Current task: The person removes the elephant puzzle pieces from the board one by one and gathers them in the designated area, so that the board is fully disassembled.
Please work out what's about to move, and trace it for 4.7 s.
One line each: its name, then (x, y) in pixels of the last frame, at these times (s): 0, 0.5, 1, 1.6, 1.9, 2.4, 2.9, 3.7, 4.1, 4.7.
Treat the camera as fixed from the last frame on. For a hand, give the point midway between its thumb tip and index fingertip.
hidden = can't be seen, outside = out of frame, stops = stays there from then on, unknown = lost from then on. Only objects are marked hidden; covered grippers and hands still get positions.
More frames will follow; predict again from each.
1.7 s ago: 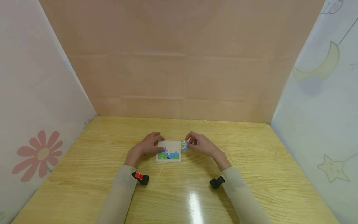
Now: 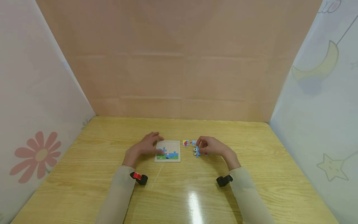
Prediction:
right hand: (201, 150) (200, 150) (200, 150) (193, 149) (188, 148) (180, 148) (174, 148) (166, 150) stops

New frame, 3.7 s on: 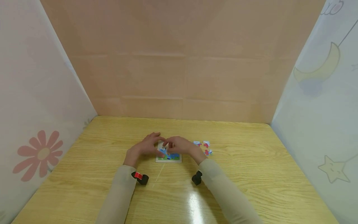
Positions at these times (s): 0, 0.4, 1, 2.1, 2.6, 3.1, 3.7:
elephant trunk puzzle piece: (162, 150) (162, 150) (162, 149) (174, 148) (178, 148) (183, 149) (188, 152)
right hand: (167, 150) (166, 151) (166, 151) (177, 147) (183, 148) (187, 150) (191, 152)

